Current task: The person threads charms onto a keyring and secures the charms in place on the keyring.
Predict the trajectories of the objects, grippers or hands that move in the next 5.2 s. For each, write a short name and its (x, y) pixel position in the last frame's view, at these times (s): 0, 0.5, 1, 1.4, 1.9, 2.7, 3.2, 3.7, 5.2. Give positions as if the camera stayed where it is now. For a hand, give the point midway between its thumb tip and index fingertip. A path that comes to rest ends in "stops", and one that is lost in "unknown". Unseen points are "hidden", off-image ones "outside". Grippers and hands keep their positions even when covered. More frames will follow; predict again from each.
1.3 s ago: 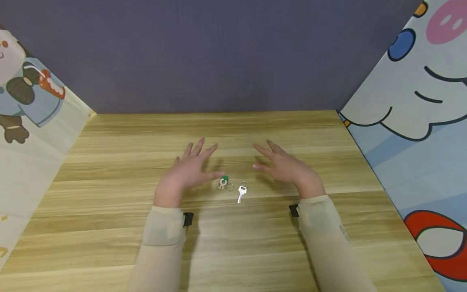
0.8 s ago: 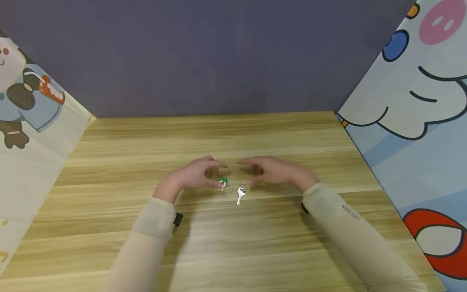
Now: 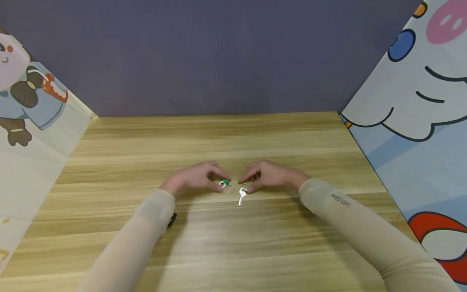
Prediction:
green and white charm keychain: (224, 183) (222, 183) (217, 182) (216, 179) (216, 171) hidden hidden hidden (231, 167)
silver key with ring: (242, 195) (243, 192) (242, 186) (241, 185) (247, 178) (257, 163) (257, 168) (260, 174) (251, 174)
left hand: (228, 187) (226, 188) (224, 189) (223, 186) (221, 166) (229, 155) (231, 157) (236, 160) (242, 154)
right hand: (244, 189) (246, 189) (250, 187) (251, 188) (252, 167) (256, 154) (254, 159) (252, 161) (245, 159)

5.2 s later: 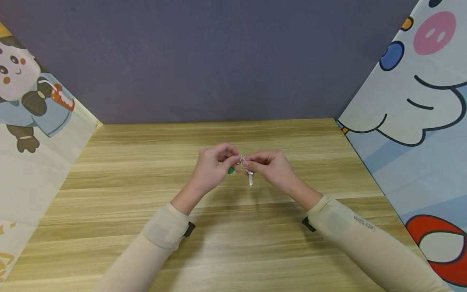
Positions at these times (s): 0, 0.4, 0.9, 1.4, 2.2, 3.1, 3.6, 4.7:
silver key with ring: (250, 177) (251, 175) (251, 174) (251, 173) (255, 172) (261, 179) (261, 180) (257, 180)
left hand: (242, 158) (243, 157) (245, 156) (247, 158) (247, 161) (245, 172) (244, 175) (239, 165)
right hand: (245, 163) (247, 162) (249, 160) (250, 159) (249, 160) (251, 173) (250, 174) (248, 166)

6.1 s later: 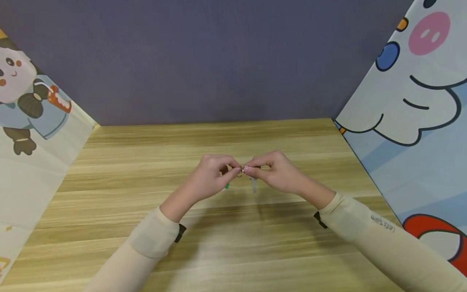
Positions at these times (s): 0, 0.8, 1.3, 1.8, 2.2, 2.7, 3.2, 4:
green and white charm keychain: (227, 186) (228, 186) (227, 185) (227, 188) (231, 183) (234, 189) (241, 186) (236, 187)

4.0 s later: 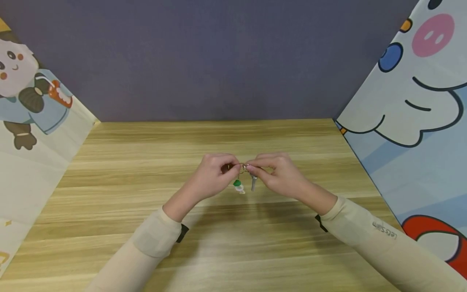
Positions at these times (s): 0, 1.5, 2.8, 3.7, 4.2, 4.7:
green and white charm keychain: (239, 186) (240, 177) (239, 175) (232, 172) (228, 171) (226, 172)

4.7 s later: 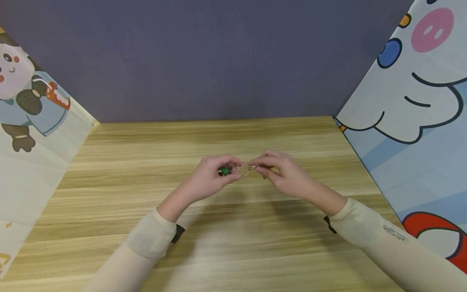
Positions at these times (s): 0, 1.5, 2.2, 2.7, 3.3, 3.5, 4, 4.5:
green and white charm keychain: (224, 171) (222, 174) (223, 180) (223, 186) (224, 194) (224, 196) stops
silver key with ring: hidden (264, 183) (263, 185) (261, 187) (258, 196) (257, 197) (255, 197) (253, 197)
left hand: (244, 173) (229, 178) (229, 185) (229, 191) (229, 200) stops
right hand: (254, 168) (268, 185) (270, 189) (267, 191) (263, 199) stops

